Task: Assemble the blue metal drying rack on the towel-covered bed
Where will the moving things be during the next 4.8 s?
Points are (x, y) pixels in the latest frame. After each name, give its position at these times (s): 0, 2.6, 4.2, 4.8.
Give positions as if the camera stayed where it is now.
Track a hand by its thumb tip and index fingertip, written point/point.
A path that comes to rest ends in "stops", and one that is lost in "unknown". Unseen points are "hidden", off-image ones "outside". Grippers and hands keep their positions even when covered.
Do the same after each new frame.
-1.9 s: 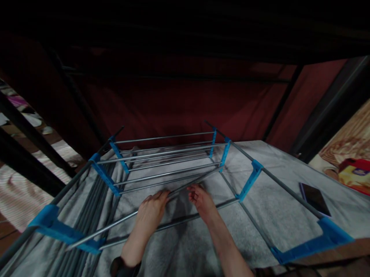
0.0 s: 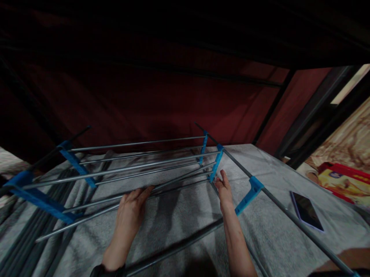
grey metal rod: (140, 195) (161, 180) (157, 182) (156, 180)
left hand: (141, 200)/(153, 187) (163, 181)/(172, 174) (51, 213)/(47, 202) (46, 212)/(51, 200)
right hand: (217, 181)/(222, 171) (211, 181)/(217, 170) (51, 213)/(50, 206) (50, 213)/(49, 209)

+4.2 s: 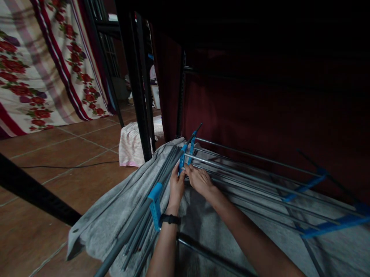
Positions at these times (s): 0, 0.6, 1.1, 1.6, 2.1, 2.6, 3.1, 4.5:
grey metal rod: (240, 189) (240, 187) (240, 188) (240, 188) (240, 189) (241, 190) (235, 186) (232, 182)
left hand: (183, 170)/(181, 162) (183, 169)/(183, 162) (182, 169)/(180, 163) (183, 169)/(180, 163) (183, 170)/(181, 163) (182, 170)/(182, 163) (184, 168)/(183, 164) (187, 174)/(183, 171)
right hand: (186, 171)/(183, 166) (187, 171)/(183, 167) (186, 170)/(183, 168) (185, 170)/(183, 169) (186, 171)/(185, 169) (185, 170)/(185, 170) (196, 173)/(197, 173) outside/(324, 268)

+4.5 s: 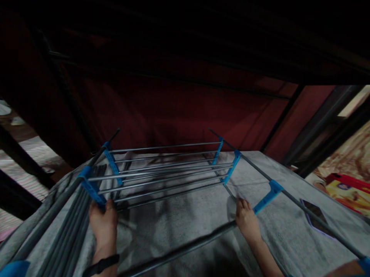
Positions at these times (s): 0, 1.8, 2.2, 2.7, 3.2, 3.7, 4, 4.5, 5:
grey metal rod: (171, 178) (171, 178) (186, 199) (181, 194) (182, 191) (182, 194) (182, 195) (183, 200) (180, 197)
metal rack with blue connectors: (173, 194) (197, 209) (205, 211) (207, 205) (208, 203) (208, 205) (208, 206) (209, 211) (197, 210)
right hand: (240, 211)/(235, 200) (255, 188)/(258, 177) (253, 185)/(258, 174) (254, 184)/(256, 173) (254, 184)/(256, 173) (253, 185)/(257, 172) (253, 186)/(257, 173) (253, 186)/(256, 173) (251, 187)/(256, 176)

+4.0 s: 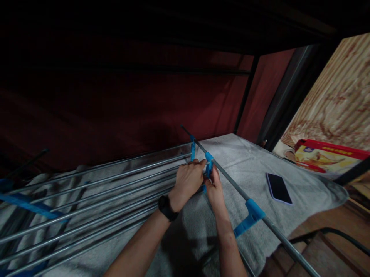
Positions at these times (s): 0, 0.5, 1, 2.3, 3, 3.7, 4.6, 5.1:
grey metal rod: (139, 205) (140, 210) (141, 206) (148, 202) stops
metal rack with blue connectors: (145, 219) (145, 225) (128, 229) (126, 233) (101, 250) (91, 252) (88, 253) (86, 253)
left hand: (201, 169)/(205, 165) (202, 170)/(203, 164) (190, 176)/(191, 174) (56, 246)/(63, 240) outside outside outside outside
right hand: (206, 179)/(212, 163) (206, 179)/(211, 163) (204, 180)/(213, 165) (213, 185)/(220, 173) (146, 207)/(134, 194) (127, 205)/(122, 191) (121, 210)/(128, 196) (121, 209)/(127, 196)

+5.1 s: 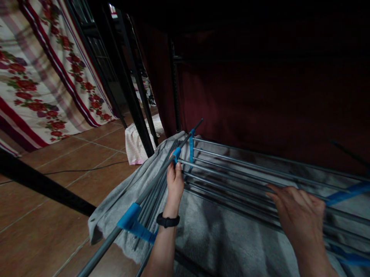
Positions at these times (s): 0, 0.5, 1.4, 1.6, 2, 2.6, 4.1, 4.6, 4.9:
right hand: (269, 196)/(268, 186) (269, 195)/(268, 186) (270, 196)/(267, 186) (270, 196)/(267, 187) (270, 196)/(266, 186) (268, 193)/(266, 184) (263, 192)/(261, 183) (262, 192)/(259, 181) (265, 194)/(265, 183)

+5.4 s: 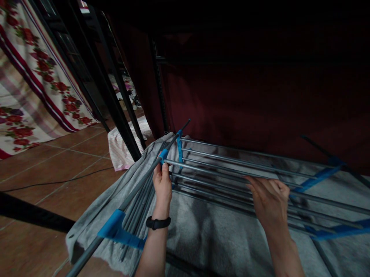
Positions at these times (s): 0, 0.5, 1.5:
left hand: (166, 164)/(163, 156) (166, 164)/(163, 155) (158, 172)/(152, 165)
right hand: (248, 185)/(244, 178) (248, 185)/(243, 177) (262, 186)/(254, 171)

